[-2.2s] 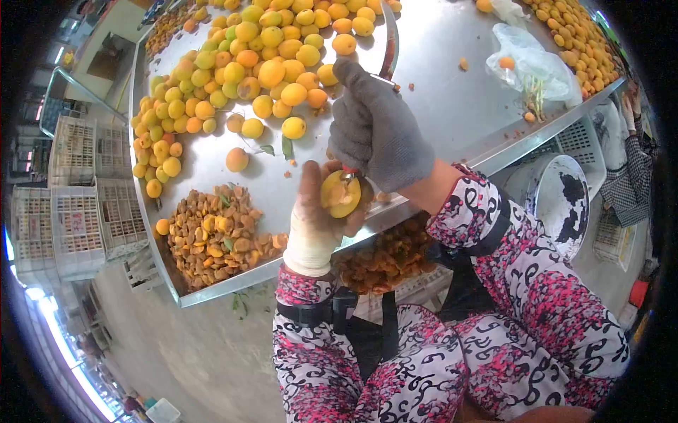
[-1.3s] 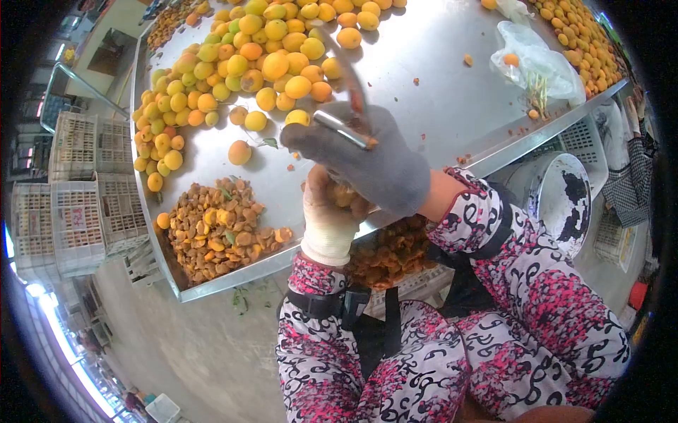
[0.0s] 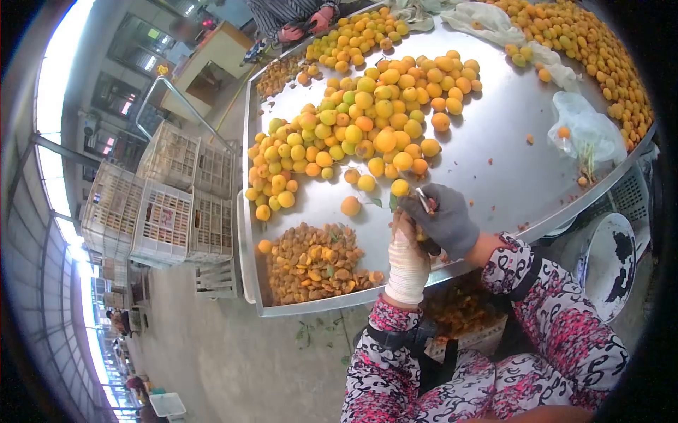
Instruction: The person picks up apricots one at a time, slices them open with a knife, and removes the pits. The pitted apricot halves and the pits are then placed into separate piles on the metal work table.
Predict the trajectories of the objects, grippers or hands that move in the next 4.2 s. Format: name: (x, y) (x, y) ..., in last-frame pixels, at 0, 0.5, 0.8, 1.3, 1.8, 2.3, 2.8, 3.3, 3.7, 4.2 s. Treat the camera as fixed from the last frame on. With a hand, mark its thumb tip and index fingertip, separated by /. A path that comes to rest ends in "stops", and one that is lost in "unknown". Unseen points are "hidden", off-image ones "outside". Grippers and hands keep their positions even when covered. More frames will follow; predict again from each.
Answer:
curved knife with red handle: (426, 202) (427, 192) (433, 190) (414, 267) (432, 201) (431, 197) (426, 192) (431, 194) (430, 201) (432, 201)
cut yellow apricot: (415, 227) (412, 222) (393, 229) (373, 231) (423, 236) (421, 224) (420, 224) (419, 224) hidden hidden
left hand: (406, 217)/(415, 205) (424, 220)/(406, 201) (394, 220)/(381, 203) (360, 223)/(378, 212) (411, 223)/(412, 221) (426, 230)/(420, 214) (404, 220)/(408, 211) (403, 220)/(399, 208) (420, 227)/(418, 219) (413, 223)/(407, 215)
right hand: (406, 205)/(416, 201) (410, 202)/(403, 206) (421, 223)/(407, 205) (413, 284)/(425, 273) (421, 215)/(406, 219) (417, 215)/(405, 208) (401, 207)/(398, 196) (410, 203)/(412, 208) (412, 217)/(417, 219) (419, 228)/(409, 212)

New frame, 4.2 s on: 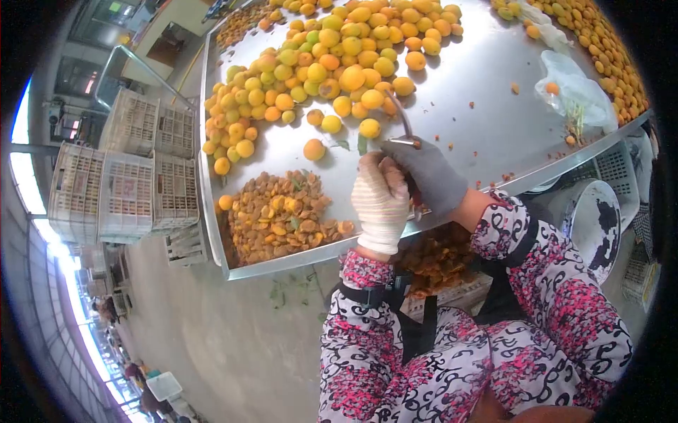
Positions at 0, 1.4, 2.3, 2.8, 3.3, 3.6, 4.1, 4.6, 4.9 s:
curved knife with red handle: (409, 137) (408, 137) (412, 138) (413, 147) (398, 144) (411, 146) (416, 142) (432, 150) (468, 196)
cut yellow apricot: hidden (396, 175) (411, 174) (410, 183) (407, 187) (415, 188) hidden hidden hidden
left hand: (387, 164)/(380, 155) (397, 172)/(384, 147) (395, 167)/(393, 143) (396, 175)/(392, 153) (386, 184)/(385, 155) (430, 182)/(403, 153) (415, 175)/(388, 149) (412, 179)/(399, 163) (451, 230)/(442, 212)
right hand: (394, 169)/(382, 150) (389, 150)/(386, 168) (407, 158)/(395, 162) (409, 181)/(404, 184) (394, 173)/(379, 167) (398, 145)/(389, 175) (397, 150)/(392, 173) (419, 159)/(401, 174) (453, 223)/(426, 204)

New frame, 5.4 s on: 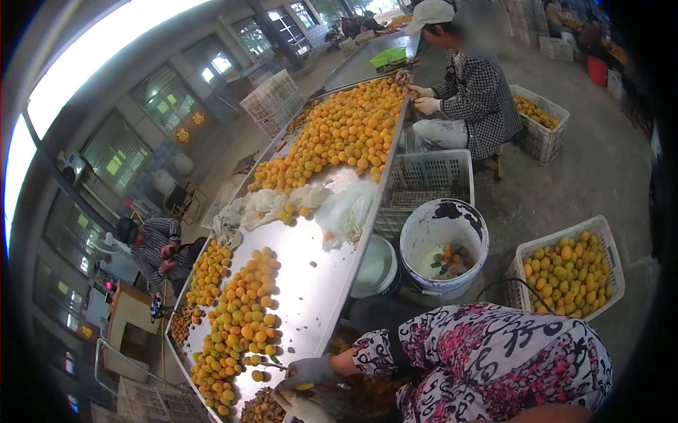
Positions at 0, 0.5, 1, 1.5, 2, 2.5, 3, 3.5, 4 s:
curved knife with red handle: (286, 368) (291, 371) (287, 382) (285, 381) (280, 367) (282, 365) (281, 367) (291, 381) (284, 370)
left hand: (289, 379)/(275, 372) (271, 398)/(279, 391) (299, 396)/(291, 393) (285, 391)/(289, 382) (289, 388)/(281, 382) (295, 387)/(281, 382) (281, 399)/(279, 390) (289, 397)/(277, 391) (300, 396)/(285, 390)
right hand: (283, 387)/(290, 387) (296, 383)/(296, 381) (287, 400)/(282, 385) (281, 392)/(282, 385) (284, 388)/(275, 385) (284, 384)/(279, 380) (291, 385)/(286, 381) (295, 390)/(295, 380) (287, 386)/(288, 382)

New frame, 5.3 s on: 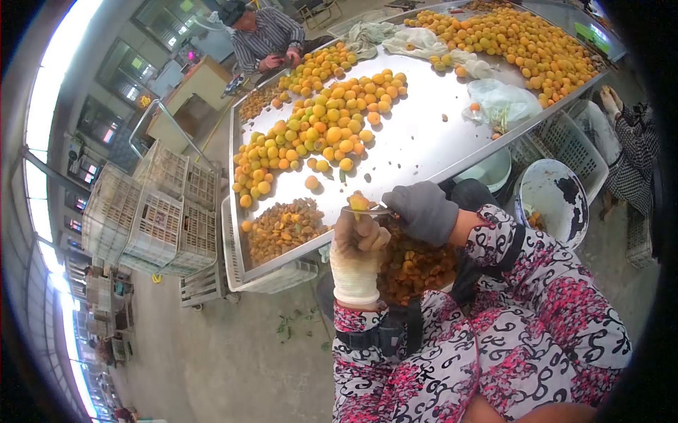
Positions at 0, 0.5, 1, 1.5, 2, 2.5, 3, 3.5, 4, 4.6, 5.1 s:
curved knife with red handle: (383, 213) (380, 219) (343, 191) (352, 185) (351, 185) (351, 188) (352, 188) (356, 185) (366, 159) (356, 180) (367, 151)
cut yellow apricot: (359, 203) (354, 212) (322, 184) (332, 181) (334, 177) (334, 180) (335, 181) (344, 178) (356, 178) (348, 193) (340, 205)
left hand: (339, 213)/(353, 207) (347, 223)/(360, 211) (327, 190)/(329, 185) (336, 187)/(337, 186) (330, 179)/(339, 185) (329, 181)/(343, 187) (327, 183)/(344, 186) (340, 182)/(347, 183) (353, 183)/(353, 184) (348, 182)/(364, 187) (328, 201)/(343, 214)
right hand: (394, 217)/(391, 203) (386, 225)/(386, 214) (347, 195)/(351, 192) (357, 189)/(361, 186) (353, 191)/(358, 187) (356, 193)/(360, 188) (358, 193)/(361, 189) (359, 193)/(363, 190) (349, 170)/(358, 176) (347, 182)/(354, 178) (357, 157)/(362, 171)

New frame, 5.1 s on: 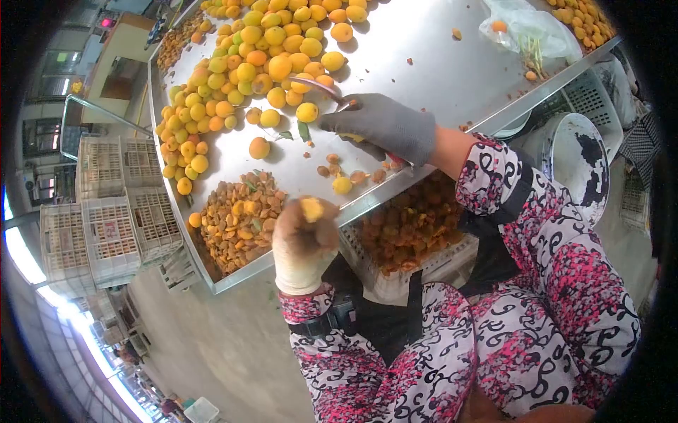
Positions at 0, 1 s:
left hand: (289, 207)/(319, 220) (348, 187)/(331, 176)

